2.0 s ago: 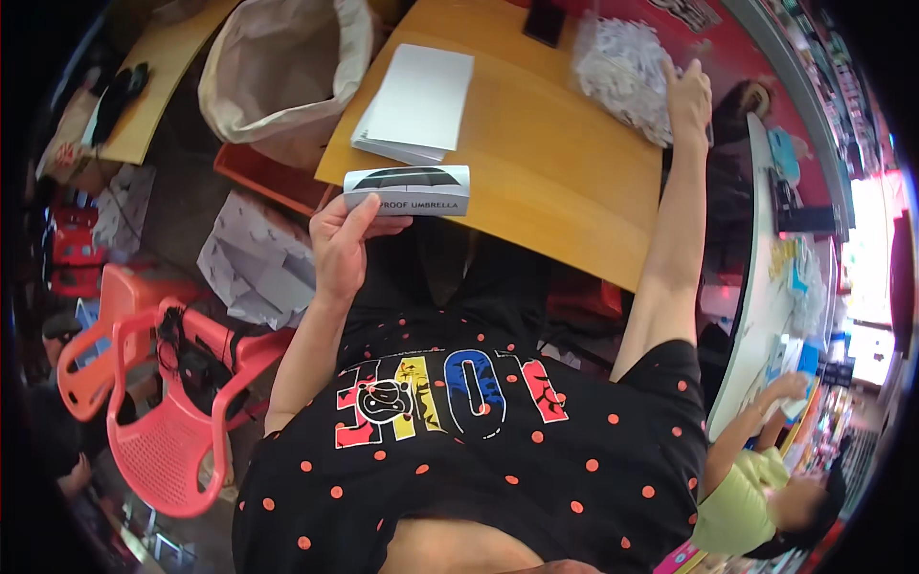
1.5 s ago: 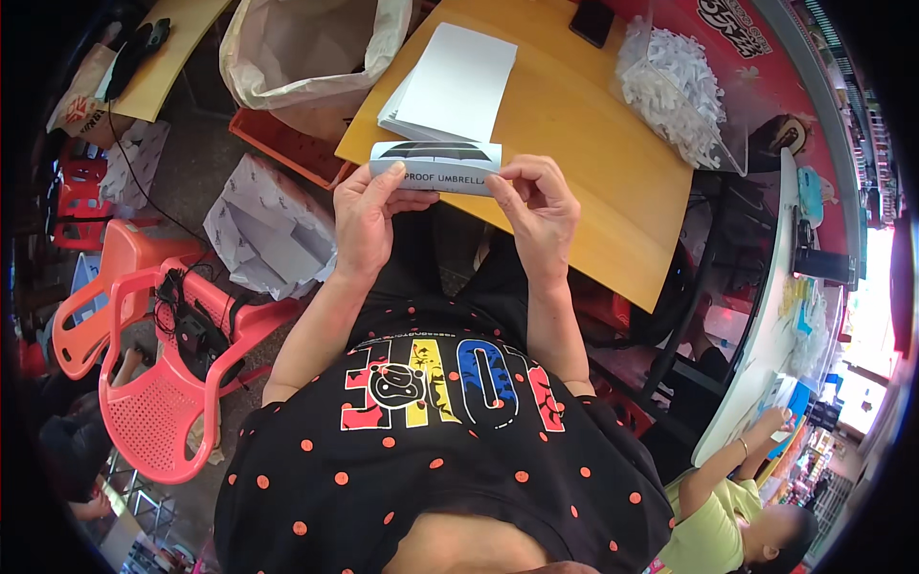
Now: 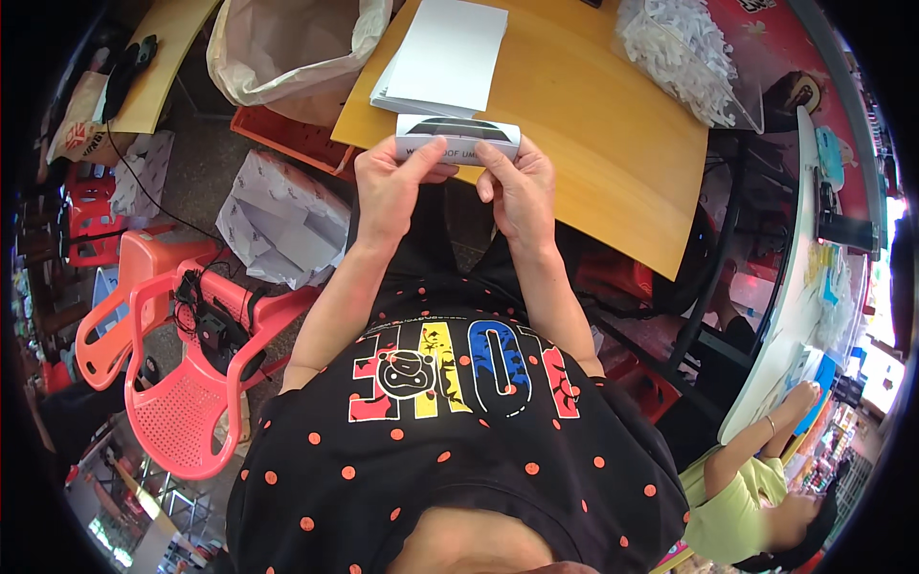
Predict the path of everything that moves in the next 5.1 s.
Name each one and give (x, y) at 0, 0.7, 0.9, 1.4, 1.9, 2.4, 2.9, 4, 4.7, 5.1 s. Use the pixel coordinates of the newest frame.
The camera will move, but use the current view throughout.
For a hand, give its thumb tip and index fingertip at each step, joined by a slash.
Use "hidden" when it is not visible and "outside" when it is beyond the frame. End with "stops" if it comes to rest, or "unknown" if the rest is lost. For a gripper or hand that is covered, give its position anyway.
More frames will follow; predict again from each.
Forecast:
printed paper umbrella sleeve: (457, 141) (452, 159) (454, 177) (302, 24) hidden hidden hidden hidden hidden hidden
printed paper umbrella sleeve: (448, 52) (448, 52) (448, 52) (448, 52) (448, 52) (440, 51) (412, 103) (456, 158) (463, 165) (462, 179)
left hand: (437, 140)/(444, 141) (400, 153)/(409, 157) (398, 170)/(406, 177) (262, 79)/(274, 71) (330, 177)/(327, 162) (362, 172)/(367, 159) (350, 134)/(395, 128) (404, 181)/(419, 170) (418, 182)/(440, 181) (424, 196)/(442, 197)
right hand: (485, 144)/(484, 136) (504, 154)/(494, 161) (508, 159)/(497, 167) (522, 147)/(503, 152) (492, 117)/(482, 93) (480, 117)/(476, 106) (484, 140)/(479, 131) (525, 168)/(525, 163) stops

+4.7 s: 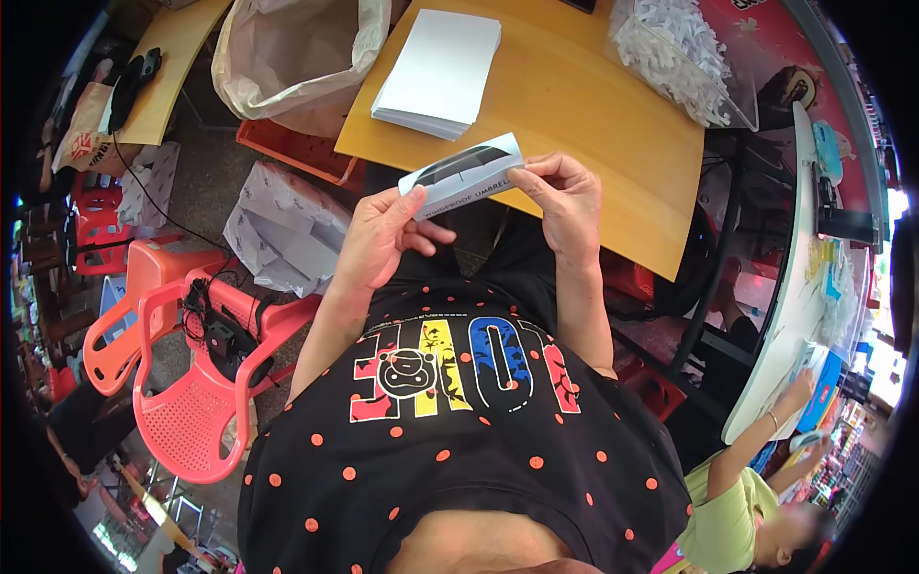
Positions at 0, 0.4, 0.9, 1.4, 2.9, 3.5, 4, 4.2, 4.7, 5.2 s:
printed paper umbrella sleeve: (461, 174) (460, 188) (467, 188) (460, 187) (454, 190) (447, 189) (443, 180) (443, 176) (451, 163) (451, 161)
left hand: (418, 191)/(440, 189) (425, 204)/(442, 205) (434, 211)/(450, 209) (435, 209)/(444, 199) (420, 196)/(441, 194) (415, 194)/(437, 192) (421, 191)/(434, 185) (424, 192)/(436, 184) (435, 188)/(440, 174) (438, 189)/(441, 173)
right hand: (516, 173)/(520, 171) (520, 173)/(524, 172) (516, 171)/(523, 173) (512, 175)/(514, 168) (504, 180)/(499, 176) (489, 188)/(485, 185) (497, 186)/(502, 169) (503, 194)/(504, 179) (503, 188)/(506, 183) (503, 185)/(505, 179)

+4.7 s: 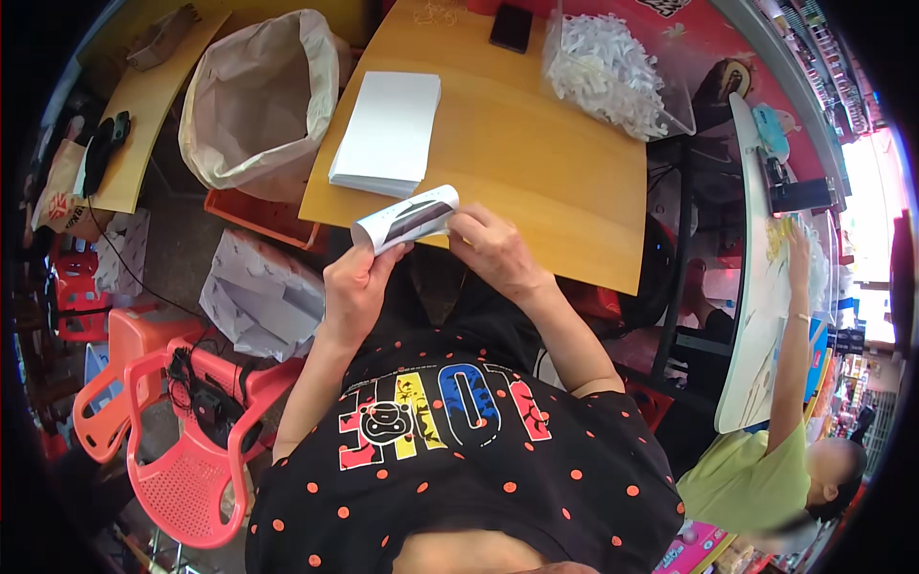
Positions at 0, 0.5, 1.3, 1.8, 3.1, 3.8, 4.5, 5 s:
printed paper umbrella sleeve: (406, 220) (407, 217) (411, 226) (410, 230) (416, 230) (406, 217) (388, 204) (401, 207)
left hand: (395, 245)/(398, 230) (397, 245)/(399, 230) (399, 260)/(396, 243) (397, 265)/(394, 248) (400, 257)/(397, 237) (375, 229)/(390, 223) (356, 214)/(372, 210) (375, 219)/(387, 213)
right hand: (457, 236)/(460, 231) (458, 233)/(458, 228) (470, 228)/(469, 227) (465, 238)/(468, 243) (465, 260)/(473, 230) (647, 42)/(658, 35) (443, 202)/(447, 200) (430, 208)/(433, 194)

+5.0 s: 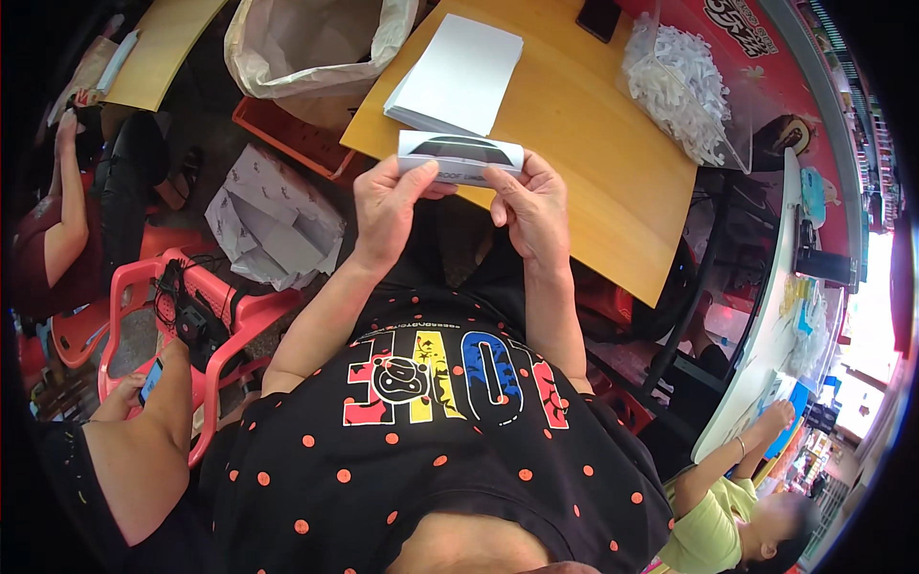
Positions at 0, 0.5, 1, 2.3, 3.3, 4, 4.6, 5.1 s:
printed paper umbrella sleeve: (461, 73) (461, 73) (461, 73) (461, 72) (443, 179) (447, 179) (444, 182) (439, 188)
left hand: (429, 164)/(442, 161) (473, 166)/(462, 149) (420, 169)/(427, 176) (354, 176)/(367, 176) (376, 198)/(401, 171) (415, 208)/(427, 192) (414, 199)/(421, 199) (404, 194)/(421, 187)
right hand: (491, 167)/(494, 153) (496, 164)/(500, 154) (507, 188)/(506, 202) (484, 137)/(480, 126) (496, 183)/(492, 179) (500, 183)/(503, 179) (494, 183)/(492, 173) (488, 186)/(488, 179)

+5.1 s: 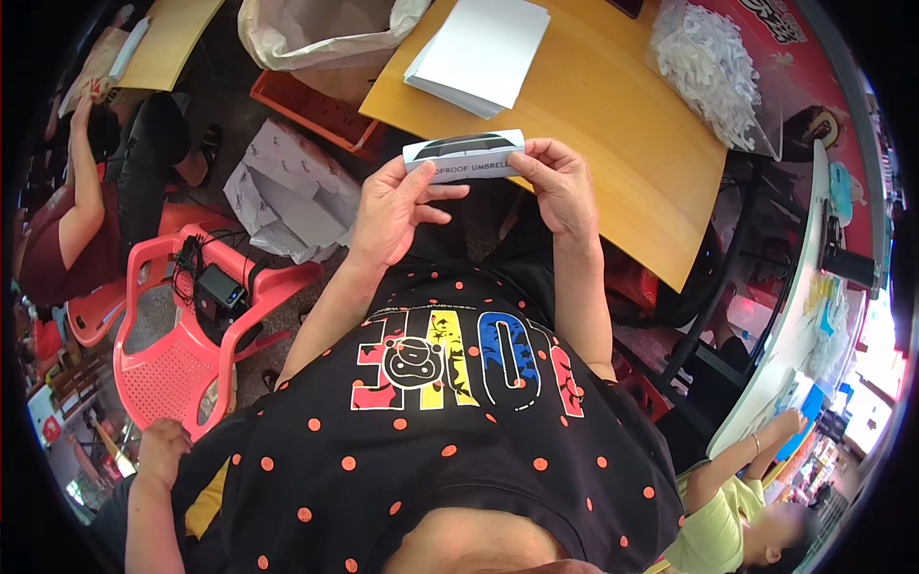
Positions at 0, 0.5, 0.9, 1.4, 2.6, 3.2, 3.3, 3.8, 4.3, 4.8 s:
printed paper umbrella sleeve: (464, 156) (468, 156) (465, 160) (462, 155) (448, 150) (455, 127) (459, 126) (456, 129) (451, 130) (465, 138)
left hand: (427, 161)/(445, 155) (434, 167)/(452, 161) (429, 163)/(450, 160) (427, 164)/(448, 154) (430, 164)/(441, 155) (449, 154)/(454, 136) (452, 152)/(457, 135) (449, 156)/(454, 139) (443, 156)/(446, 139) (453, 165)/(450, 148)

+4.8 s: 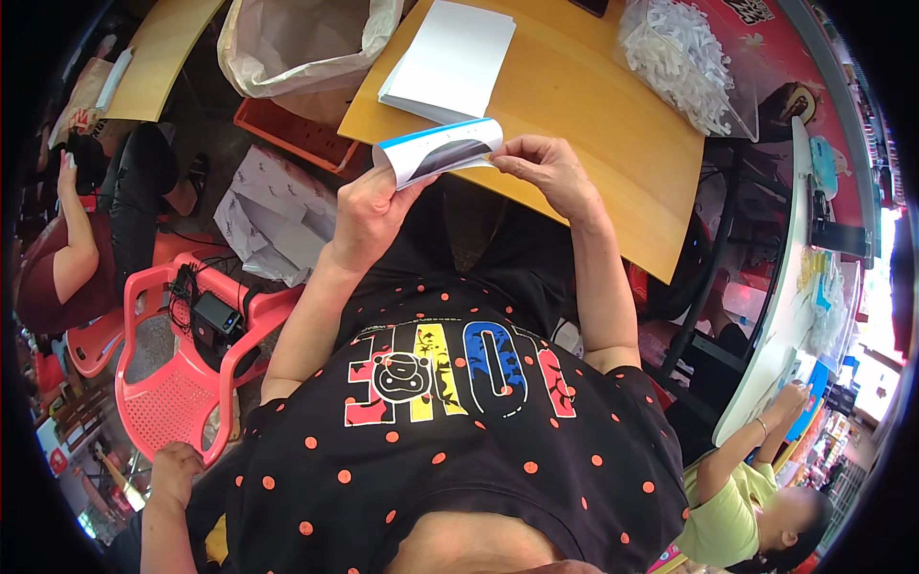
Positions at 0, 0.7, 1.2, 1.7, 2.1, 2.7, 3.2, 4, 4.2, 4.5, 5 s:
printed paper umbrella sleeve: (438, 151) (442, 155) (444, 150) (445, 153) (431, 141) (432, 137) (443, 144) (455, 156) (458, 176) (389, 79) hidden
white adhesive backing strip: (481, 161) (475, 168) (471, 182) (437, 217) hidden hidden hidden hidden hidden hidden hidden
left hand: (428, 178)/(423, 162) (429, 183)/(430, 164) (429, 183)/(431, 157) (424, 187)/(427, 168) (403, 155)/(415, 143) (402, 141)/(414, 136) (418, 151)/(427, 145) (408, 156)/(424, 159) (407, 182)/(410, 188) (334, 103)/(343, 108) (433, 356)/(443, 339)
right hand: (496, 160)/(494, 160) (489, 167)/(490, 178) (492, 245)/(492, 241) (462, 239)/(463, 228) (732, 51)/(731, 42) (496, 144)/(503, 138) (479, 150)/(477, 137) (508, 162)/(496, 173) (509, 176)/(508, 185) (542, 142)/(521, 141) (481, 121)/(488, 90)

